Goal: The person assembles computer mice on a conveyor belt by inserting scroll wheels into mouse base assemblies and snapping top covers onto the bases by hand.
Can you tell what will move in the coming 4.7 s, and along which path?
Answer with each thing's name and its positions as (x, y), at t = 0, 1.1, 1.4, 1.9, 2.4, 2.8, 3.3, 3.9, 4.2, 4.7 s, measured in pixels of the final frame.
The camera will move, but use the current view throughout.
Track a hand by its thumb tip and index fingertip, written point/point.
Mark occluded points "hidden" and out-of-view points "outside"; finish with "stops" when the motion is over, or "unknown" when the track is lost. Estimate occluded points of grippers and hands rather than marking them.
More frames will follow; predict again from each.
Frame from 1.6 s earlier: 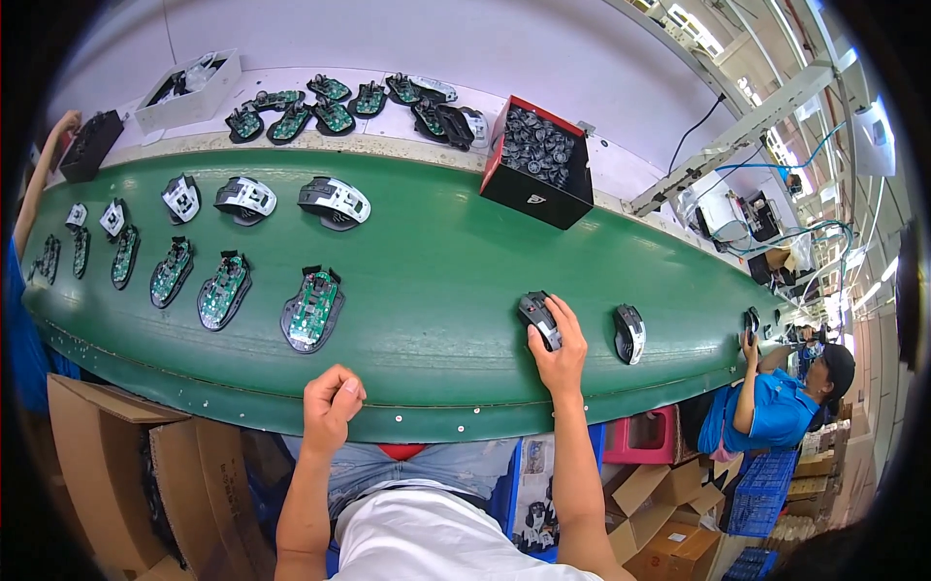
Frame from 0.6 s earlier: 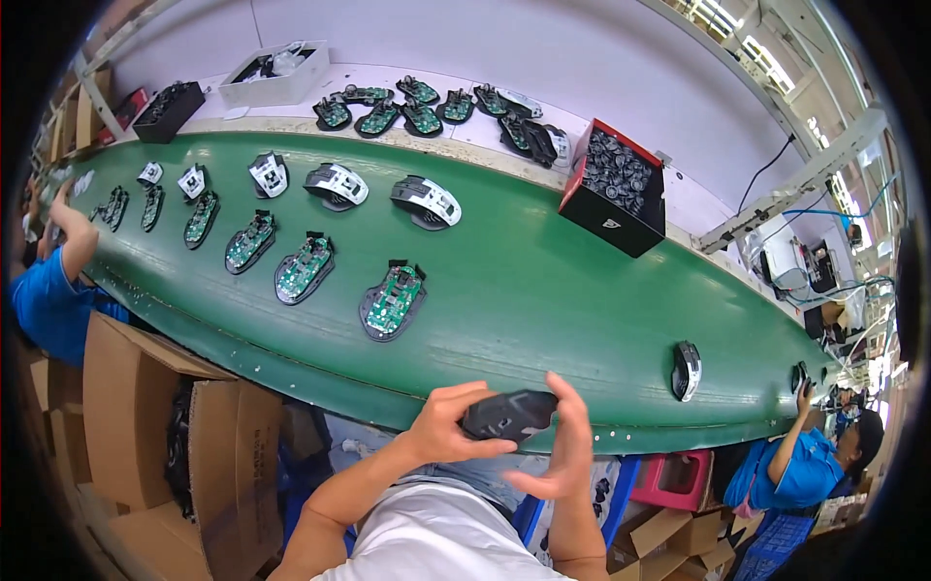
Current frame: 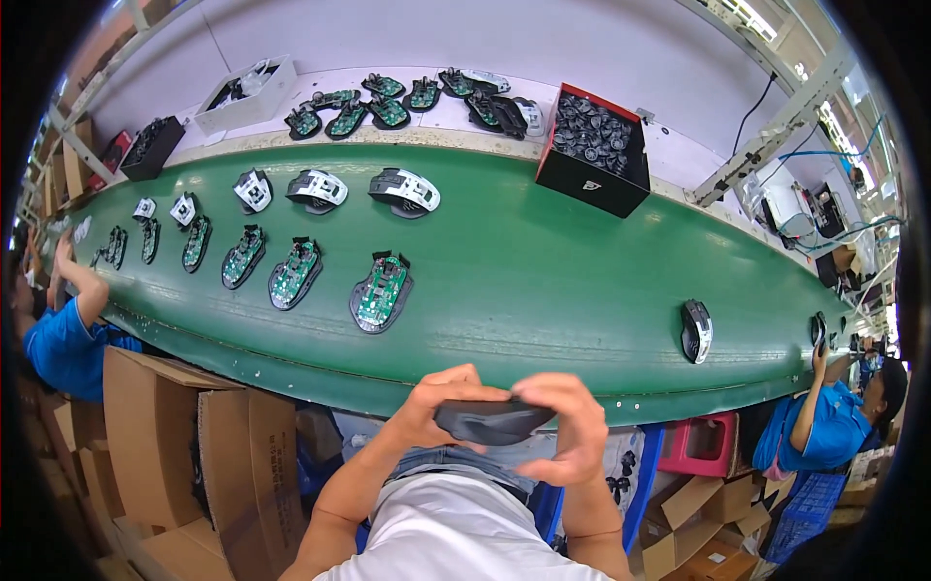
black and silver computer mouse: (495, 421) (522, 372) (522, 374) (652, 323) (642, 337) stops
mouse base with green circuit board: (381, 292) (381, 292) (381, 292) (381, 292) (381, 292) (406, 303) (441, 337) stops
black scroll wheel: hidden hidden hidden (421, 369) (412, 365) (427, 337) (444, 308) stops
left hand: (491, 453)/(505, 394) (508, 372)/(502, 408) (513, 380)/(512, 406) (425, 342)/(458, 340) (397, 324)/(442, 312) (420, 349)/(408, 305) (453, 385)/(432, 328) (447, 389)/(435, 336) stops
right hand: (500, 459)/(521, 402) (525, 384)/(538, 341) (526, 388)/(538, 345) (642, 325)/(665, 305) (442, 367)/(428, 345) (486, 342)/(489, 320) (453, 316)/(459, 296) stops

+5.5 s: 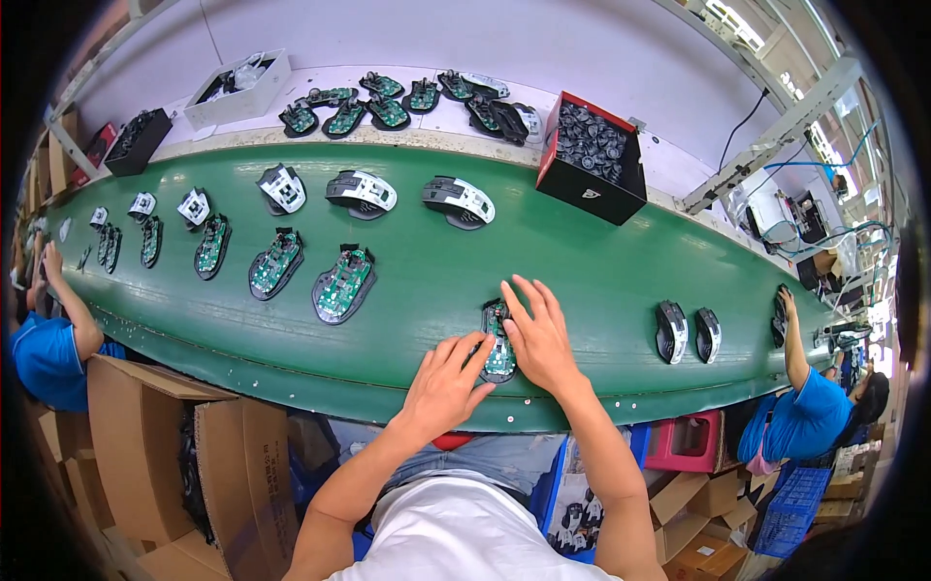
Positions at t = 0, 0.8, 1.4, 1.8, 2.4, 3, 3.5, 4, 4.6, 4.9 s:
mouse base with green circuit board: (498, 341) (505, 341) (505, 341) (505, 341) (505, 341) (512, 329) (504, 329) (492, 341) (490, 332) (490, 329)
black and silver mouse top cover: (458, 200) (458, 200) (458, 200) (486, 200) (526, 324) (533, 324) (526, 322) (515, 326) (515, 321) (514, 317)
left hand: (488, 387)/(491, 340) (467, 380)/(469, 335) (466, 377)/(466, 347) (489, 387)/(495, 350) (489, 399)/(487, 382) (485, 408)/(485, 391) (479, 405)/(479, 393) (478, 407)/(478, 392) (477, 414)/(477, 397) (476, 407)/(475, 390)
right hand: (506, 323)/(504, 287) (678, 304)/(681, 286) (563, 225)/(565, 198) (475, 217)/(477, 177) (521, 339)/(522, 295) (536, 345)/(514, 318) (528, 336)/(516, 306) (522, 333)/(519, 295) stops

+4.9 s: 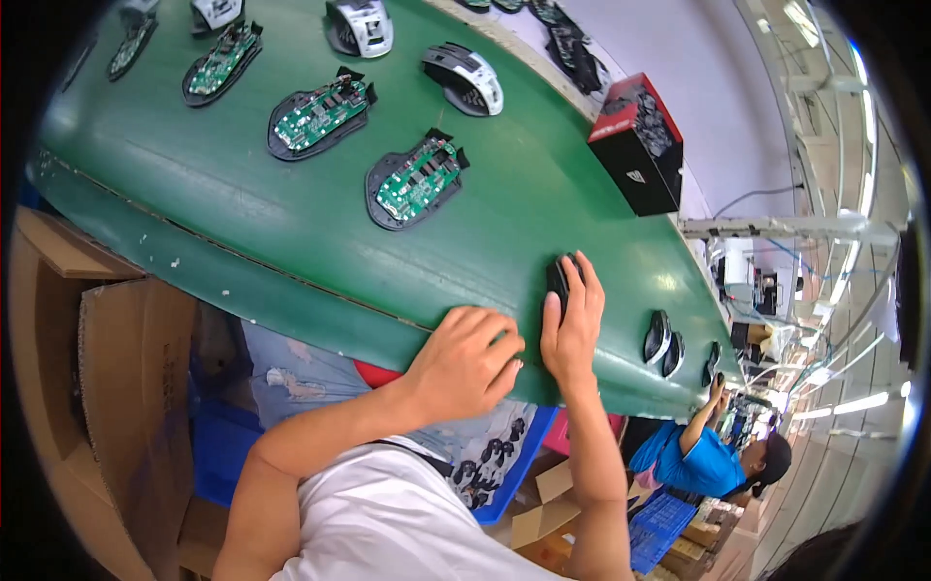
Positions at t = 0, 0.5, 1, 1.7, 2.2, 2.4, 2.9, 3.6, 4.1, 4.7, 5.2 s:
mouse base with green circuit board: (553, 293) (511, 348) (503, 422) (471, 430) (496, 430) (500, 441) (503, 401) (481, 381) (483, 372) (616, 337) (616, 337)
black and silver mouse top cover: (561, 285) (517, 330) (492, 395) (465, 406) (492, 409) (493, 421) (508, 391) (485, 374) (489, 367) (625, 339) (625, 339)
mouse base with green circuit board: (415, 180) (415, 180) (415, 180) (415, 180) (415, 180) (415, 180) (415, 180) (415, 180) (415, 180) (447, 212) (481, 231)
left hand: (510, 367)/(514, 349) (515, 348)/(506, 286) (439, 375)/(487, 361) (416, 351)/(465, 379) (467, 384)/(489, 369) (469, 422)/(487, 376) (493, 425)/(486, 364) (476, 401)/(482, 334) (477, 408)/(484, 329) (427, 257)/(437, 201) (481, 248)/(495, 200)
right hand: (555, 299)/(566, 264) (492, 340)/(569, 297) (461, 424)/(509, 384) (438, 420)/(481, 399) (494, 431)/(505, 388) (508, 458)/(510, 400) (555, 393)/(530, 355) (492, 385)/(509, 321) (500, 375)/(524, 316) (576, 211)/(605, 188) (594, 123)/(615, 132)

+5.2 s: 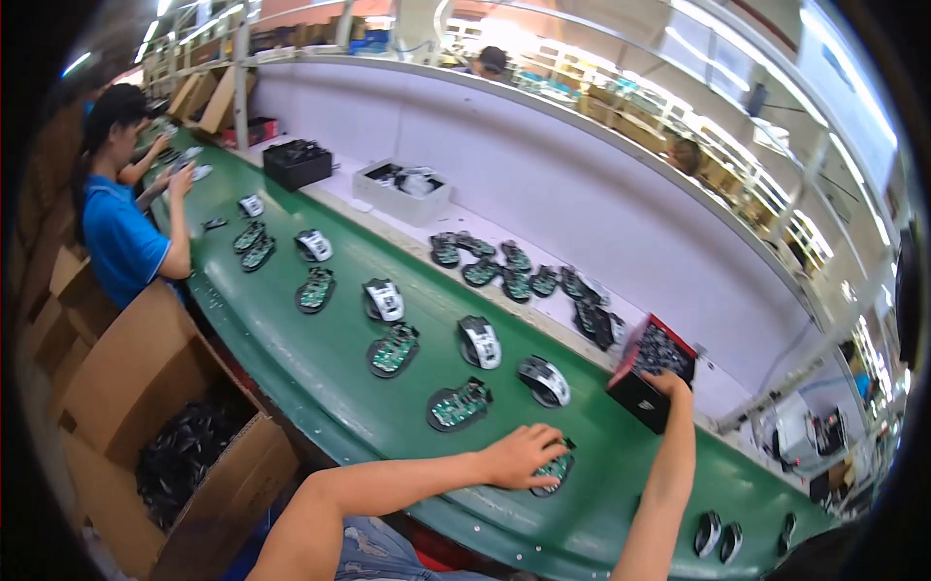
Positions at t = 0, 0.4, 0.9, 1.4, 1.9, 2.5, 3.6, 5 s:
mouse base with green circuit board: (551, 468) (553, 465) (552, 467) (552, 467) (552, 467) (552, 467) (552, 466) (511, 456)
black and silver mouse top cover: (544, 381) (544, 381) (544, 381) (544, 381) (544, 381) (544, 381) (544, 381) (565, 455)
black and red box of scroll wheels: (652, 370) (652, 370) (652, 370) (652, 370) (656, 355) (648, 345) stops
handful of black scroll wheels: hidden hidden (591, 392) (534, 428) (528, 426) hidden hidden hidden
black scroll wheel: hidden hidden hidden (599, 437) (598, 442) (598, 448) (568, 450) hidden
left hand: (552, 479)/(561, 449) (549, 476)/(556, 457) (547, 399)/(562, 416) (552, 407)/(553, 422) (552, 425)/(537, 437) (544, 455)/(550, 434) (535, 478)/(544, 465) (537, 444)/(530, 440)
right hand: (636, 374)/(656, 373) (634, 377)/(635, 375) (584, 391)/(591, 377) (581, 437)/(589, 420) (634, 391)/(639, 388) (603, 450)/(605, 440) (566, 459)/(573, 443) (559, 468)/(586, 446)

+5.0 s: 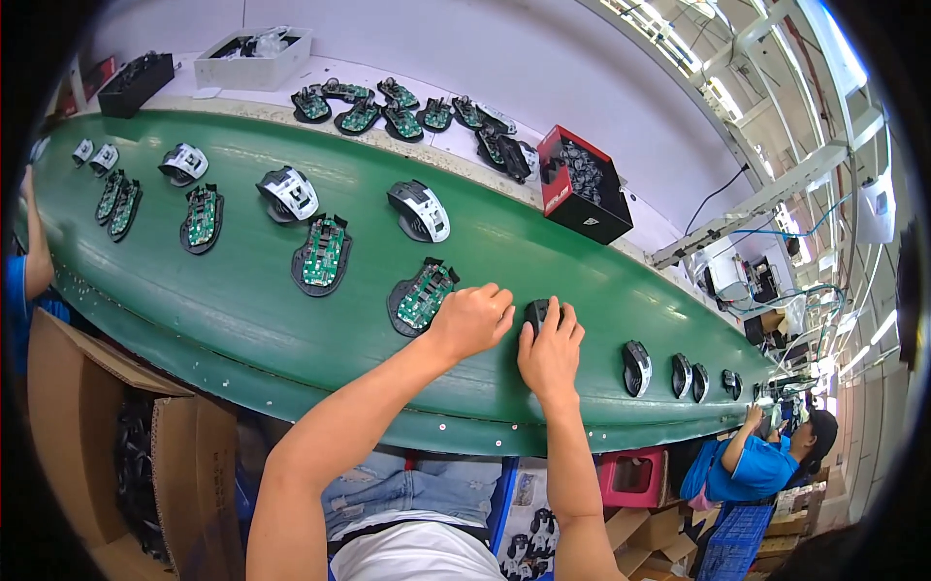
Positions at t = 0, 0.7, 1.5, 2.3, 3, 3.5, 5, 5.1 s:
mouse base with green circuit board: (532, 328) (532, 328) (532, 328) (543, 349) (553, 364) stops
black and silver mouse top cover: (540, 315) (537, 340) (550, 351) (553, 340) (560, 359) stops
mouse base with green circuit board: (422, 296) (422, 296) (422, 296) (422, 296) (422, 296) hidden (434, 312) (433, 313)
handful of black scroll wheels: hidden hidden hidden hidden (479, 307) (460, 288) hidden hidden
black scroll wheel: hidden hidden hidden hidden hidden (474, 296) (445, 281) (446, 281)
left hand: (508, 309)/(499, 307) (508, 311)/(496, 308) (508, 322)/(498, 318) (503, 332)/(494, 328) (487, 279)/(495, 301) (459, 260)/(466, 276) (427, 271)/(422, 269) (428, 273)/(422, 269)
right hand: (530, 327)/(551, 298) (544, 333)/(538, 307) (578, 309)/(571, 297) (548, 346)/(565, 321) (497, 336)/(518, 301) (471, 301)/(482, 282) (454, 291)/(460, 272) (454, 291)/(459, 273)

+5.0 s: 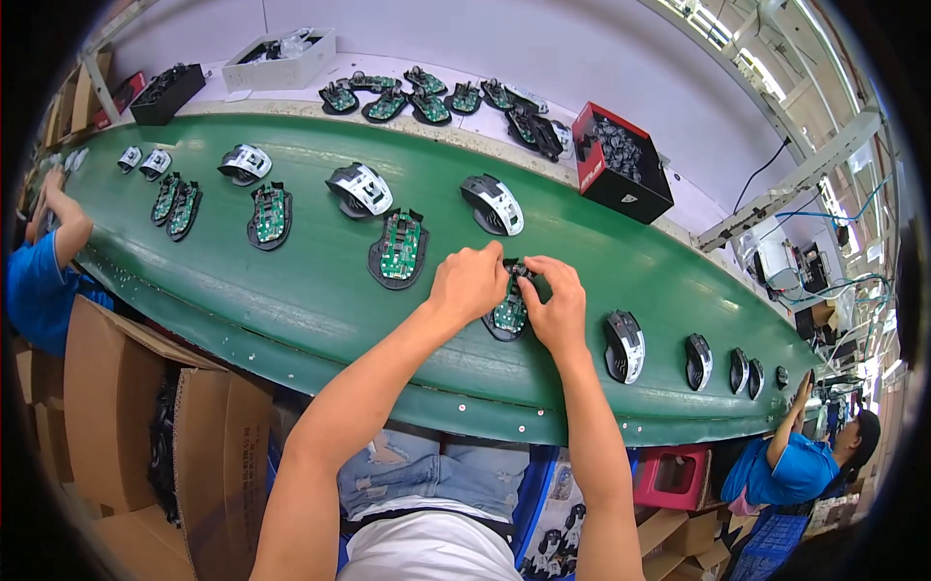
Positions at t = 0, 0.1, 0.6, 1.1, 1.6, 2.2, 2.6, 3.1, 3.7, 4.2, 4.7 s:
black and silver mouse top cover: (493, 203) (493, 203) (493, 203) (493, 203) (493, 203) (546, 208) (553, 275) (529, 295) (519, 299) (519, 305) (525, 304)
left hand: (498, 264)/(492, 263) (499, 266)/(492, 263) (500, 272)/(492, 268) (501, 273)/(507, 267) (486, 251)/(489, 251) (487, 253)/(482, 255) (497, 296)/(494, 298) (495, 283)/(488, 283) (492, 283)/(488, 284) (490, 281)/(486, 282) (488, 263)/(490, 268)
right hand: (525, 282)/(530, 264) (525, 283)/(529, 265) (524, 284)/(526, 261) (528, 280)/(532, 266) (544, 252)/(545, 236) (531, 211)/(558, 174) (551, 282)/(571, 247) (526, 303)/(543, 264) (524, 308)/(524, 273) (540, 295)/(530, 275) (533, 275)/(530, 258)

